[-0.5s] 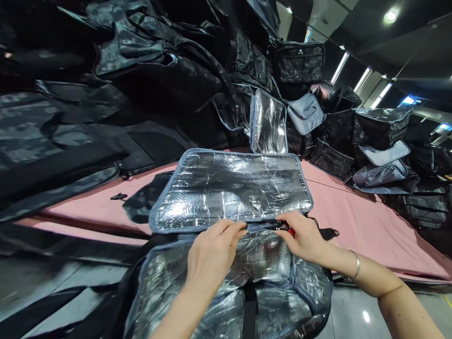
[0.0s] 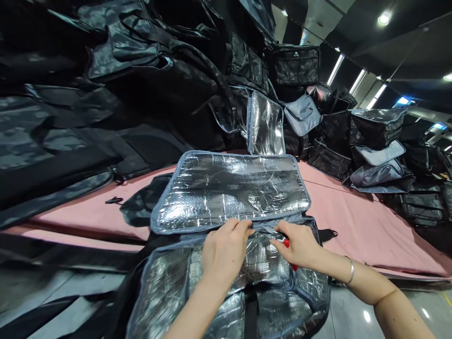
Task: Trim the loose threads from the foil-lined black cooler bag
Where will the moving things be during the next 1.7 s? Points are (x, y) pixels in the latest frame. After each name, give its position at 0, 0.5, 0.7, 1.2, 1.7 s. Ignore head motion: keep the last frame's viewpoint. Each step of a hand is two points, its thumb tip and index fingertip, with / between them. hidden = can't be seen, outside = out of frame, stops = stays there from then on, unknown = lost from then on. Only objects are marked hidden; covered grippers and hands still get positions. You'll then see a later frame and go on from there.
red-handled thread snips: (282, 241) (279, 238) (278, 242) (277, 241) (271, 242)
left hand: (249, 226)/(250, 227) (240, 227)/(242, 231) (246, 230)/(245, 228) (250, 226)/(249, 230) (248, 227)/(247, 232)
right hand: (273, 242)/(275, 234) (270, 242)/(273, 233) (268, 243)/(271, 234) (267, 244)/(271, 235) (263, 247)/(267, 237)

